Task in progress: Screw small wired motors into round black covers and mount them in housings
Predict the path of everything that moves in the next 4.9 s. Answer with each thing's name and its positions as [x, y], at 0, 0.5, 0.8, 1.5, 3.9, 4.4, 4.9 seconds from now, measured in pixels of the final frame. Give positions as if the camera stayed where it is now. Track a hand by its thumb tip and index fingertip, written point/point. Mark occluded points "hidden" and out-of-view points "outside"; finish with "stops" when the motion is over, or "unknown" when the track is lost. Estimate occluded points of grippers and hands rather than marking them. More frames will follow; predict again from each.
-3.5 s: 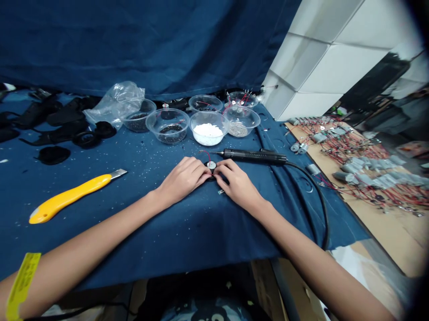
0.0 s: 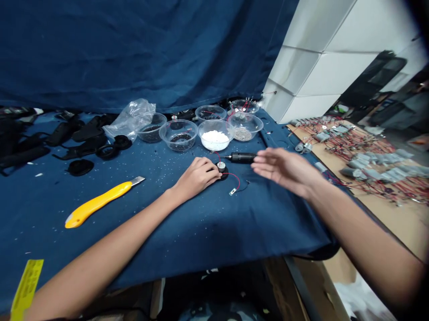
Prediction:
black corded electric screwdriver: [247, 158] [259, 154] [320, 120] [264, 121] hidden [269, 147] [266, 153]
left hand: [220, 178]/[220, 176] [221, 178]/[221, 174] [220, 178]/[221, 174] [220, 177]/[220, 173] [220, 177]/[219, 172] [216, 171]/[218, 170] [216, 170]/[217, 169]

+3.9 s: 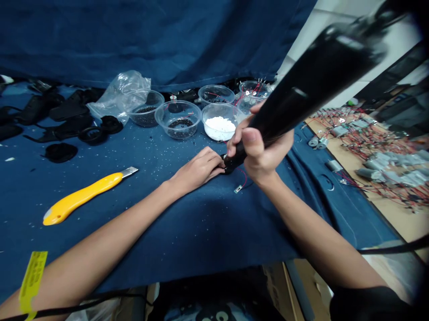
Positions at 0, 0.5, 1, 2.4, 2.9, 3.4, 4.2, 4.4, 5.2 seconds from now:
round black cover with wired motor: [227, 164] [227, 162] [225, 161] [211, 174] [212, 173] stops
oblong black plastic housing: hidden hidden hidden hidden [61, 108] [105, 136] [181, 185] [190, 181] [196, 178]
left hand: [225, 173]/[224, 167] [221, 166]/[223, 165] [221, 165]/[222, 163] [52, 123]/[45, 120] [74, 120]/[64, 119] unknown

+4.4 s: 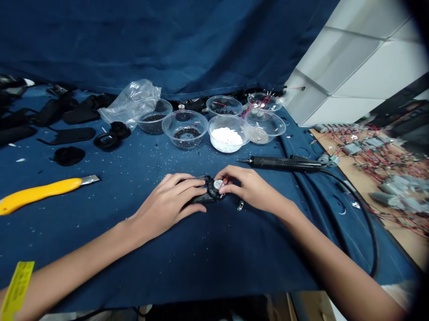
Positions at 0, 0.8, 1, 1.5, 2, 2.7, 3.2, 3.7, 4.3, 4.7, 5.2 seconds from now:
round black cover with wired motor: [215, 187] [218, 187] [222, 186] [194, 181] [199, 191] stops
black corded electric screwdriver: [285, 163] [285, 163] [285, 163] [287, 164] [313, 159] [326, 160] [315, 160] [304, 160] [283, 165] [279, 165] [275, 166]
oblong black plastic housing: [193, 194] [200, 192] [209, 189] [219, 197] [221, 195] stops
left hand: [203, 209]/[205, 193] [209, 202]/[214, 188] [220, 194]/[227, 186] [203, 186]/[186, 179] [213, 211]/[210, 177] [160, 108]/[156, 110] [170, 117]/[159, 119] [155, 90]/[156, 101] [214, 176]/[220, 177] [215, 176]/[219, 180] [213, 173]/[218, 180]
right hand: [219, 189]/[216, 182] [214, 207]/[206, 179] [214, 209]/[213, 181] [291, 159]/[278, 171] [316, 152]/[309, 157] [350, 149]/[336, 150] [337, 149]/[319, 151] [324, 148]/[305, 156] [300, 154]/[286, 161] [294, 155]/[282, 163] [290, 154]/[276, 162]

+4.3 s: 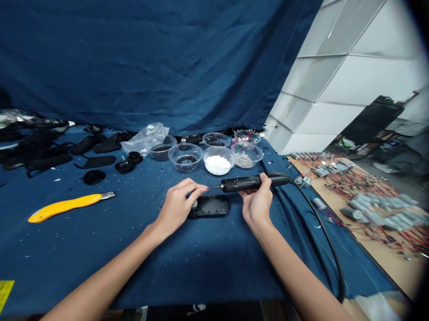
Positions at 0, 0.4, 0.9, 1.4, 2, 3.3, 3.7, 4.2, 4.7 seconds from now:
round black cover with wired motor: [194, 205] [194, 205] [194, 205] [193, 205] [192, 204] [204, 205] stops
black corded electric screwdriver: [255, 182] [252, 182] [250, 183] [252, 182] [278, 181] [258, 182] [259, 182] [263, 183] [263, 183]
oblong black plastic housing: [211, 206] [211, 206] [211, 206] [211, 206] [211, 205] [223, 208] stops
left hand: [203, 189]/[208, 190] [204, 188]/[208, 192] [203, 187]/[207, 193] [201, 189]/[206, 185] [202, 214]/[205, 191] [209, 209]/[211, 204] [209, 206]/[211, 205] [212, 204]/[212, 204] [213, 203]/[212, 204]
right hand: [263, 173]/[257, 179] [260, 174]/[254, 181] [257, 174]/[251, 180] [258, 173]/[253, 179] [277, 174]/[270, 177] [259, 172]/[257, 177] [262, 172]/[259, 177] [264, 172]/[262, 177] [265, 173]/[263, 177]

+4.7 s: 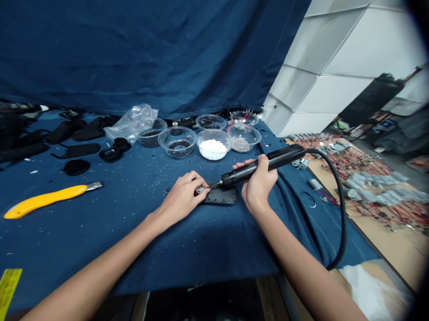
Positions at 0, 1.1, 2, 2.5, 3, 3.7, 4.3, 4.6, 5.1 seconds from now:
black corded electric screwdriver: [261, 166] [256, 170] [263, 167] [260, 167] [263, 167] [272, 159] [243, 140] [237, 138] [242, 139]
left hand: [208, 189]/[208, 190] [207, 185]/[208, 184] [206, 202]/[208, 181] [206, 202]/[209, 181] [206, 194]/[208, 190] [209, 188]/[207, 191] [208, 191]/[206, 192] [205, 209]/[209, 182] [205, 206]/[207, 185]
right hand: [263, 155]/[261, 160] [261, 156]/[258, 161] [266, 155]/[263, 162] [260, 156]/[260, 162] [264, 155]/[263, 161] [269, 149]/[268, 154] [219, 150]/[232, 144] [215, 150]/[227, 143] [219, 148]/[230, 141]

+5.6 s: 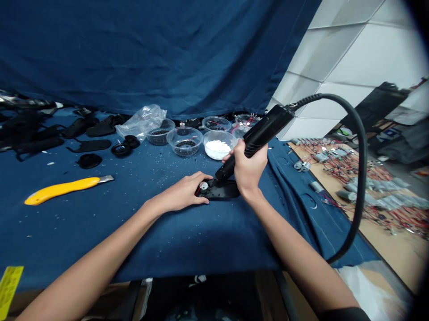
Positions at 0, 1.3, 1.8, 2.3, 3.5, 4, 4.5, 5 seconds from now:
round black cover with wired motor: [203, 188] [204, 188] [204, 188] [204, 188] [205, 188] [206, 177] [203, 164] [201, 166]
black corded electric screwdriver: [255, 140] hidden [213, 134] [221, 136] [259, 168] [265, 171] stops
oblong black plastic housing: [222, 190] [219, 190] [221, 190] [224, 187] [223, 188] [225, 178] [227, 186] [222, 195]
left hand: [210, 201]/[214, 180] [214, 200]/[212, 179] [214, 200]/[209, 182] [215, 201]/[211, 178] [208, 203]/[212, 180] [210, 192]/[214, 166] [211, 179]/[188, 157] [206, 177]/[197, 156]

